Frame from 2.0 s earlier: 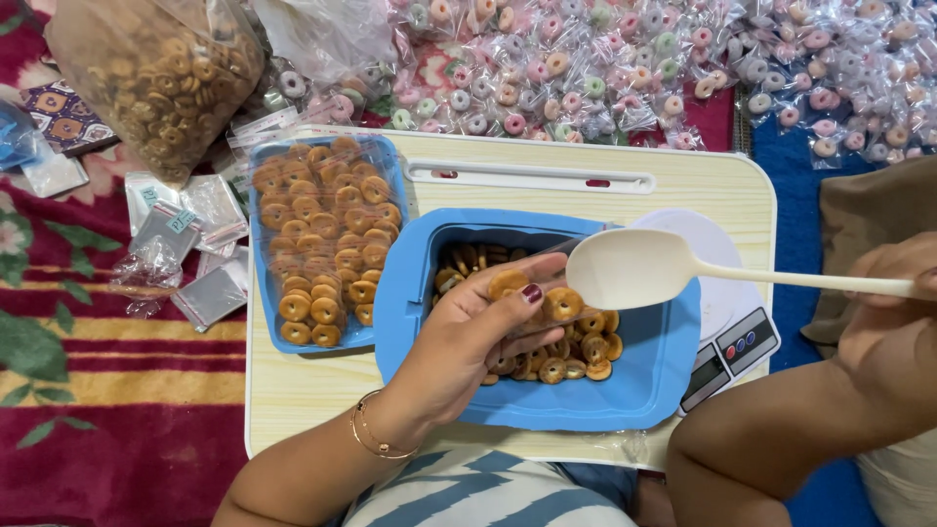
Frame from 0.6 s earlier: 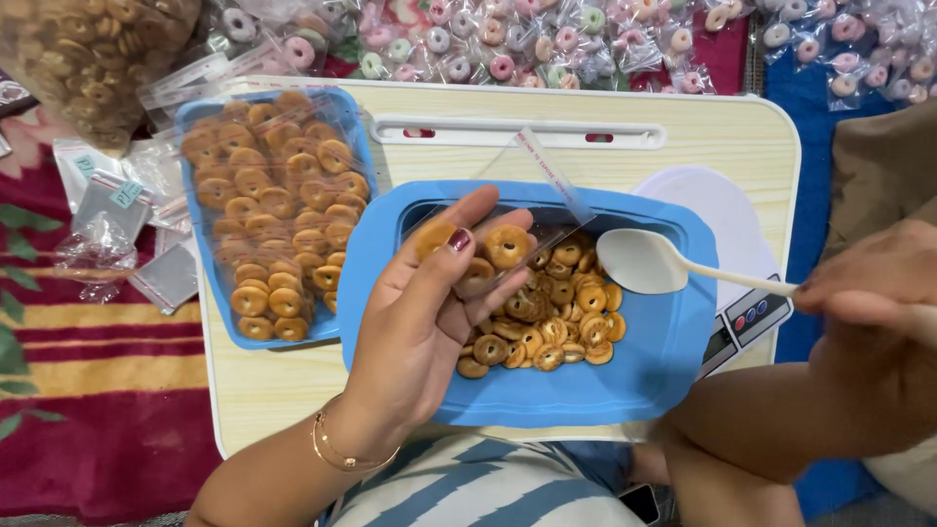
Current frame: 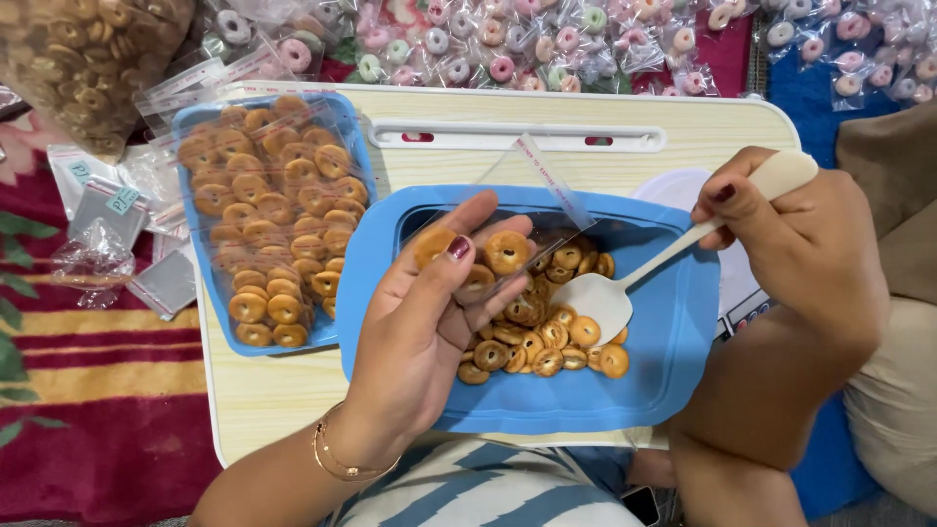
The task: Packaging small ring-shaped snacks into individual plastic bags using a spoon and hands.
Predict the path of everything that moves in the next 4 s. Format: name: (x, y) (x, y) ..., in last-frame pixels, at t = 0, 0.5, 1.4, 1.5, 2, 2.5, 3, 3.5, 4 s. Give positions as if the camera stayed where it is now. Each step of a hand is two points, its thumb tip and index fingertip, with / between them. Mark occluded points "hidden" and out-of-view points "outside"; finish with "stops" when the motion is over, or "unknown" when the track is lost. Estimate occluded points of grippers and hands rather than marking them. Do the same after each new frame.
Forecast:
white plastic spoon: (659, 261) (653, 249) (744, 216) (741, 214) (719, 223) (720, 248) (710, 254) (741, 241) (674, 243)
small clear bag with several ring snacks: (495, 242) (493, 242) (540, 290) (541, 288) (532, 282) (532, 285) (532, 286) (493, 255) (503, 276)
golden ring snack: (584, 332) (534, 325) (620, 226) (613, 219) (554, 259) (540, 268) (537, 270) (483, 251) hidden
left hand: (463, 250)/(490, 204) (464, 250)/(491, 203) (515, 296)/(546, 246) (514, 295)/(546, 246) (519, 295)/(539, 239) (526, 301)/(540, 245) (529, 300)/(546, 252) (500, 293)/(507, 226) (508, 309)/(525, 238)
right hand: (719, 176)/(703, 223) (730, 163)/(713, 195) outside outside outside outside outside outside (857, 203)/(877, 149)

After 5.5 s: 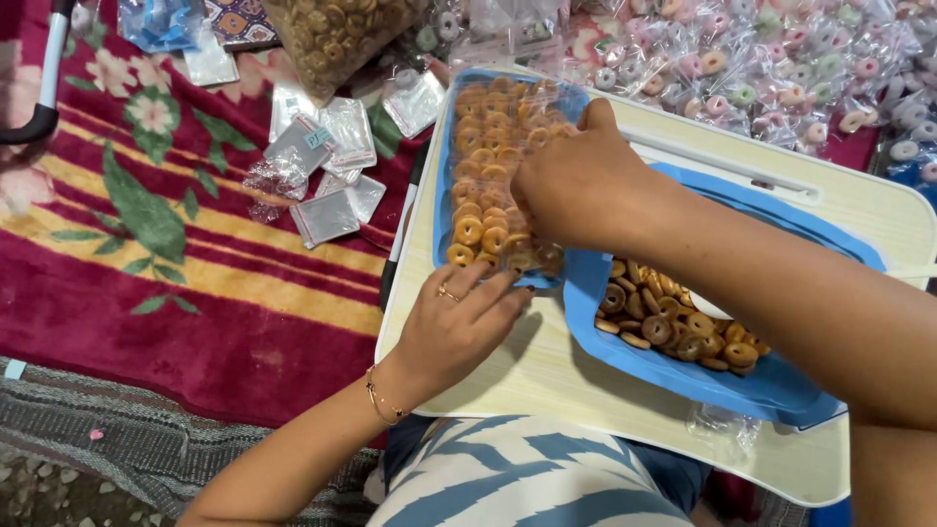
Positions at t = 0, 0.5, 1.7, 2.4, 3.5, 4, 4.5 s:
small clear plastic bag: hidden hidden hidden (736, 416) (895, 471) (886, 306) (817, 249)
left hand: (519, 306)/(526, 294) (500, 326)/(505, 292) (655, 441)/(663, 431) (698, 439)/(696, 426) (698, 471)/(714, 439) (852, 279)/(858, 279) (797, 268)/(800, 275)
right hand: (560, 212)/(558, 228) (572, 215)/(575, 218) outside (761, 428)/(746, 420) outside (894, 372)/(885, 347) (884, 339)/(845, 327)

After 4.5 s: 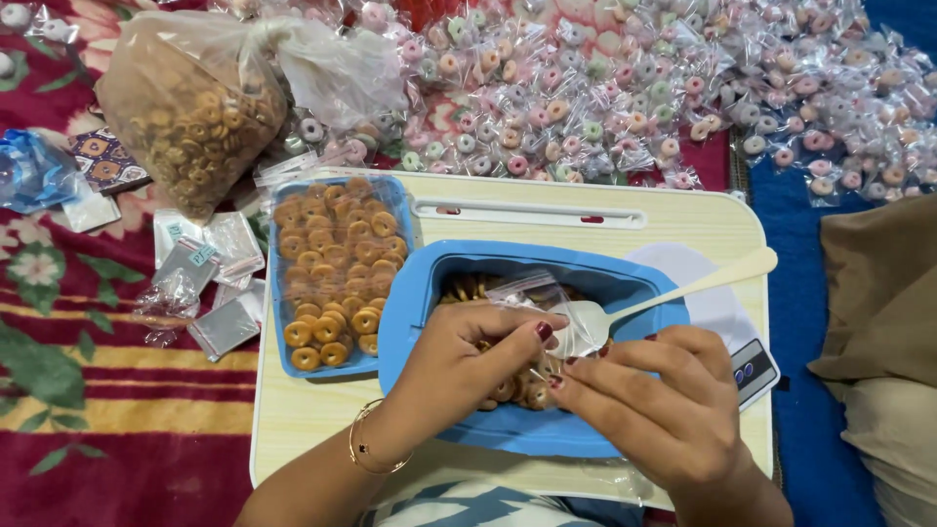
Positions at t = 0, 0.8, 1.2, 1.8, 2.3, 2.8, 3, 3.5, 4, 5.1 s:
white plastic spoon: (651, 303) (651, 303) (651, 303) (629, 299) (621, 291) (650, 303) (631, 299) (615, 304) (652, 318) (675, 296)
small clear plastic bag: (542, 310) (570, 343) (536, 291) (546, 300) (547, 299) (546, 299) (545, 301) (544, 302) (499, 272) (516, 329)
golden ring snack: hidden hidden hidden hidden hidden hidden hidden hidden (526, 358) (561, 303)
left hand: (539, 328)/(562, 327) (552, 370)/(543, 379) (501, 316)/(517, 316) (505, 320)/(520, 323) (507, 321)/(522, 324) (505, 321)/(520, 324) (503, 322)/(518, 325) (502, 324)/(517, 324) (480, 303)/(486, 310) (502, 325)/(528, 295)
right hand: (582, 393)/(559, 386) (594, 354)/(595, 345) (771, 271)/(814, 225) (716, 246)/(695, 253) (698, 234)/(674, 252) (760, 281)/(732, 286) (725, 271)/(699, 287) (686, 260)/(665, 282) (783, 245)/(769, 257) (908, 303)/(867, 301)

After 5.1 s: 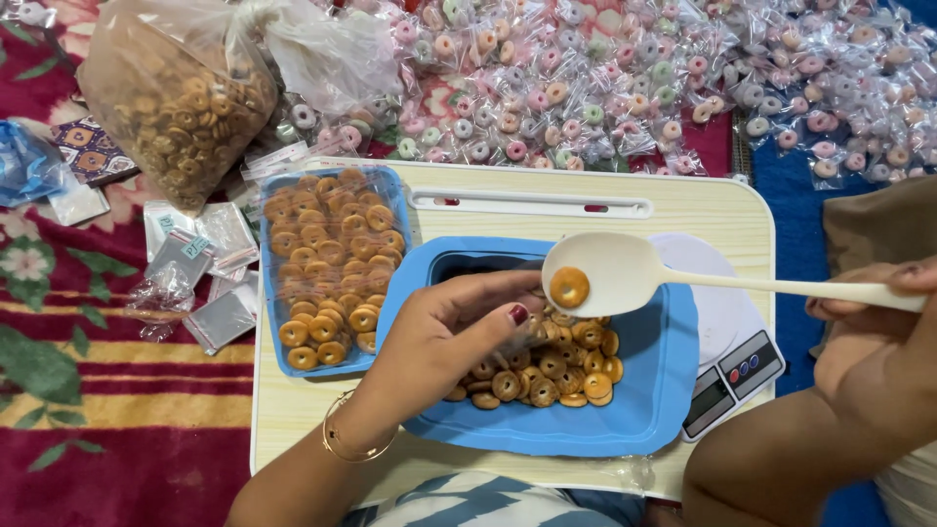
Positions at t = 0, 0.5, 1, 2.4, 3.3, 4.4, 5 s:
white plastic spoon: (688, 278) (699, 271) (721, 295) (701, 289) (681, 305) (713, 269) (687, 274)
small clear plastic bag: (530, 315) (525, 295) (532, 306) (500, 293) (495, 297) (557, 316) (545, 303)
golden ring snack: (570, 287) (543, 283) (545, 305) (467, 326) (467, 331) (529, 338) (517, 333)
golden ring snack: hidden hidden hidden hidden (570, 322) (601, 272) (556, 298)
left hand: (517, 310)/(542, 279) (494, 284)/(532, 257) (513, 297)/(547, 274) (455, 292)/(491, 263) (454, 303)/(489, 273) (524, 314)/(547, 278) (529, 315)/(532, 274)
right hand: (933, 281)/(888, 280) outside/(876, 350) outside/(901, 347) (909, 351)/(880, 359) (810, 280)/(786, 292) outside/(913, 302) outside/(862, 348)

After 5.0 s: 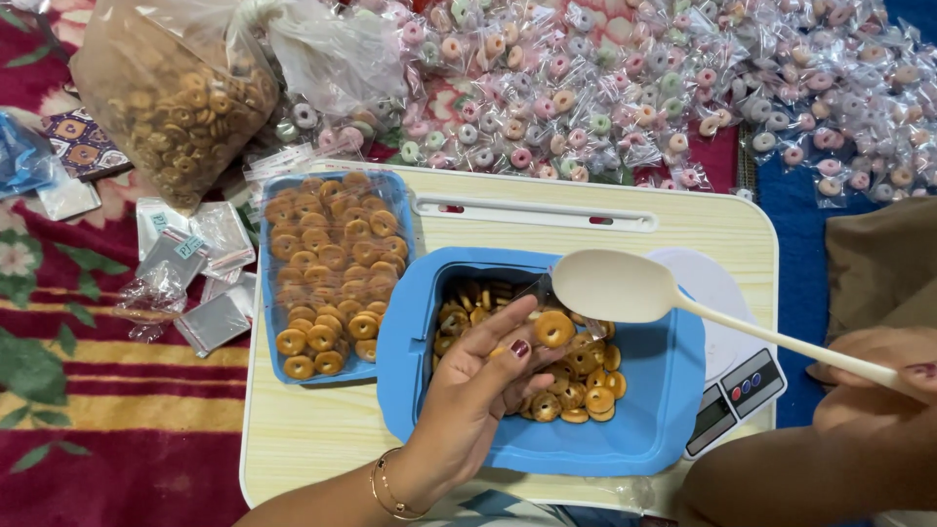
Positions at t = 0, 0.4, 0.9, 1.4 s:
white plastic spoon: (688, 306) (704, 329) (695, 344) (683, 343)
golden ring snack: (553, 329) (553, 334) (539, 351) (531, 341)
left hand: (526, 348)/(530, 301) (528, 350)/(537, 307) (539, 362)/(540, 308) (543, 365)/(550, 315)
right hand: outside/(862, 386) outside/(886, 388) (922, 351)/(867, 373) (936, 348)/(883, 350)

